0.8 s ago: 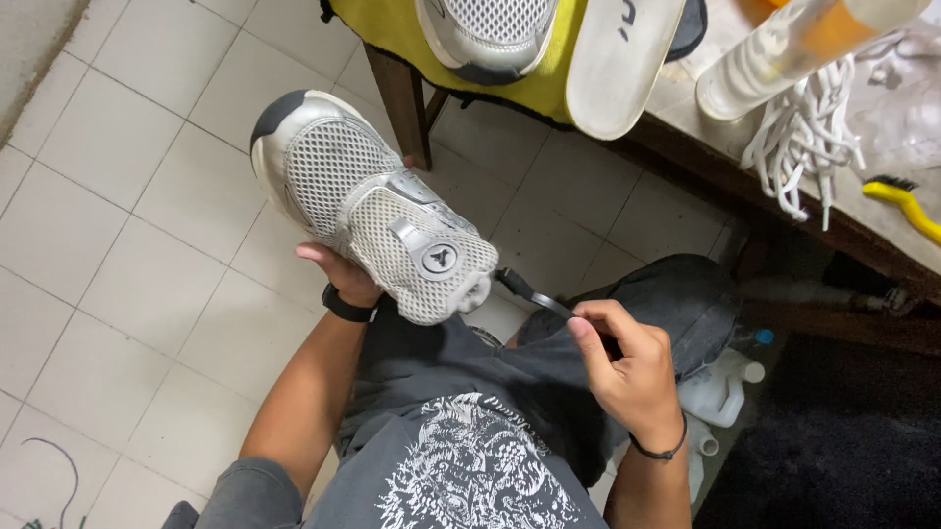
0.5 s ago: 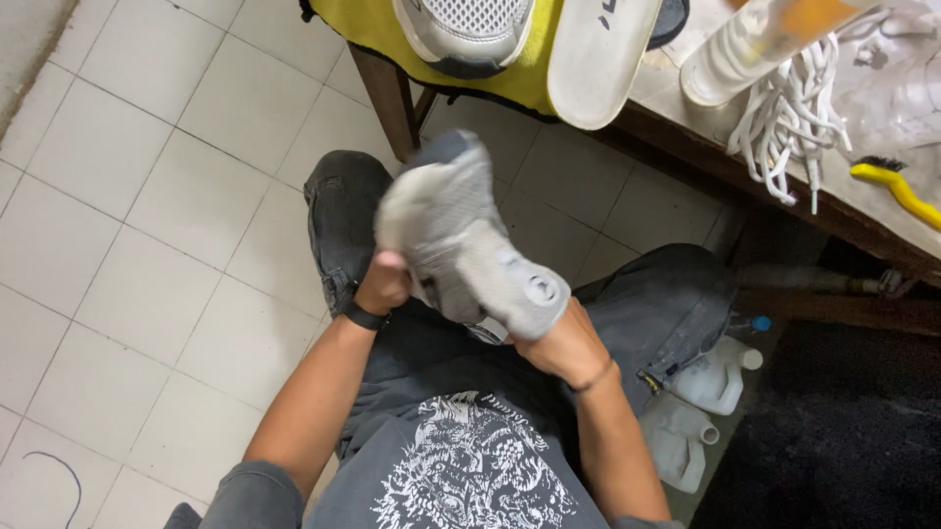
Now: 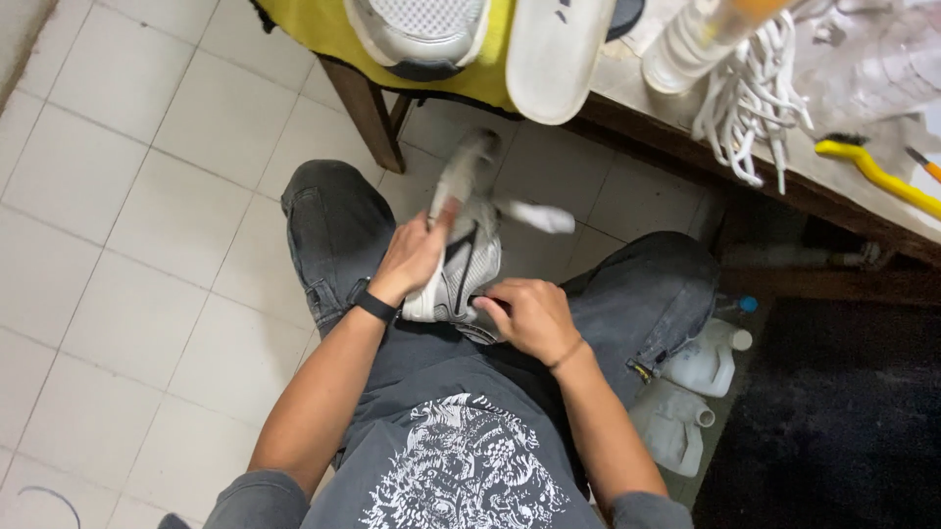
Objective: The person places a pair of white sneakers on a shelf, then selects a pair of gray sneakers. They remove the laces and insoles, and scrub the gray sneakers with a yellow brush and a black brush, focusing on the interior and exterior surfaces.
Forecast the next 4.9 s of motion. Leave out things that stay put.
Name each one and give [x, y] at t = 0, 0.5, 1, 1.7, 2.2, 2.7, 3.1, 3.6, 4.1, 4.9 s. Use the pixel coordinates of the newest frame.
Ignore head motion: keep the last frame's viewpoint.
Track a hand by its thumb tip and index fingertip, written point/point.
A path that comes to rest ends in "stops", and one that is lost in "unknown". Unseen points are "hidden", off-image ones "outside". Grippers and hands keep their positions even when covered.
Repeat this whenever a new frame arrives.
gray mesh sneaker: [462, 235] [469, 230] [450, 222] [448, 230] [428, 230] [464, 252] [458, 252] [457, 259] [456, 248] [437, 233]
black brush: [522, 252] [525, 236] [550, 251] [564, 235] [598, 242] [497, 221] [493, 222] [497, 264] [488, 228] [464, 263]
left hand: [451, 206]/[441, 240] [479, 189]/[451, 223] [459, 166]/[444, 212] [465, 163]/[452, 196] [404, 171]/[445, 183] [463, 182]/[466, 196] [421, 192]/[459, 199] [414, 208]/[453, 213] [404, 222]/[450, 208] [377, 231]/[430, 206]
right hand: [485, 296]/[493, 299] [529, 255]/[533, 260] [541, 251]/[550, 264] [564, 249]/[575, 261] [603, 260]/[607, 261] [511, 256]/[504, 239] [508, 254]/[498, 240] [509, 276]/[507, 272] [497, 258]/[493, 240] [481, 305]/[475, 302]

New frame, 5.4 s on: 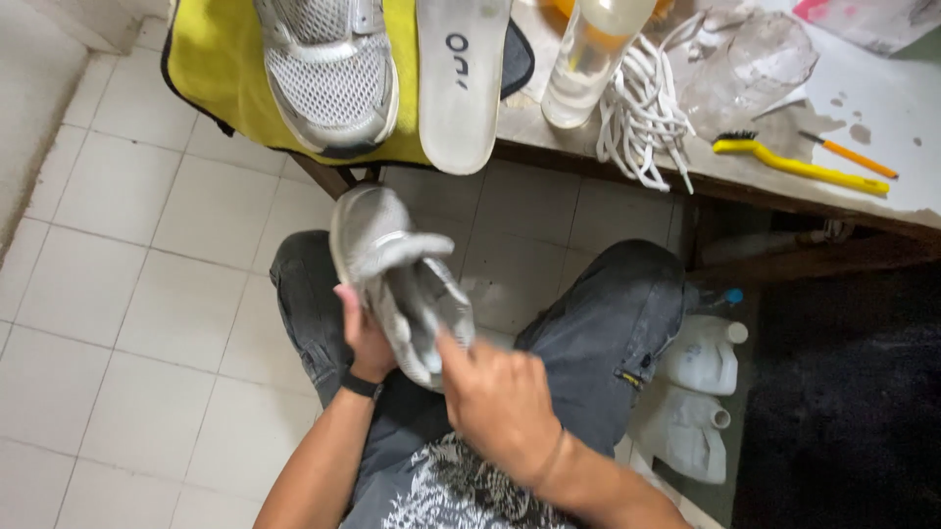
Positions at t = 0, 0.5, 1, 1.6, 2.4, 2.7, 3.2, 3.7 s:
gray mesh sneaker: [398, 284] [406, 283] [371, 276] [379, 283] [369, 290] [406, 272] [402, 282] [397, 283]
black brush: [429, 320] [437, 331] [418, 367] [398, 358] [377, 348] hidden hidden hidden
left hand: [338, 290]/[378, 253] [336, 288]/[370, 249] [310, 293]/[359, 263] [327, 294]/[399, 267] [323, 296]/[404, 264] [320, 302]/[390, 259] [354, 315]/[384, 265] [334, 308]/[352, 258]
right hand: [454, 360]/[450, 350] [453, 340]/[444, 324] [454, 388]/[431, 359] [419, 383]/[410, 373] [414, 386]/[389, 345] [386, 349]/[367, 310] [442, 317]/[439, 331] [455, 333]/[462, 372]

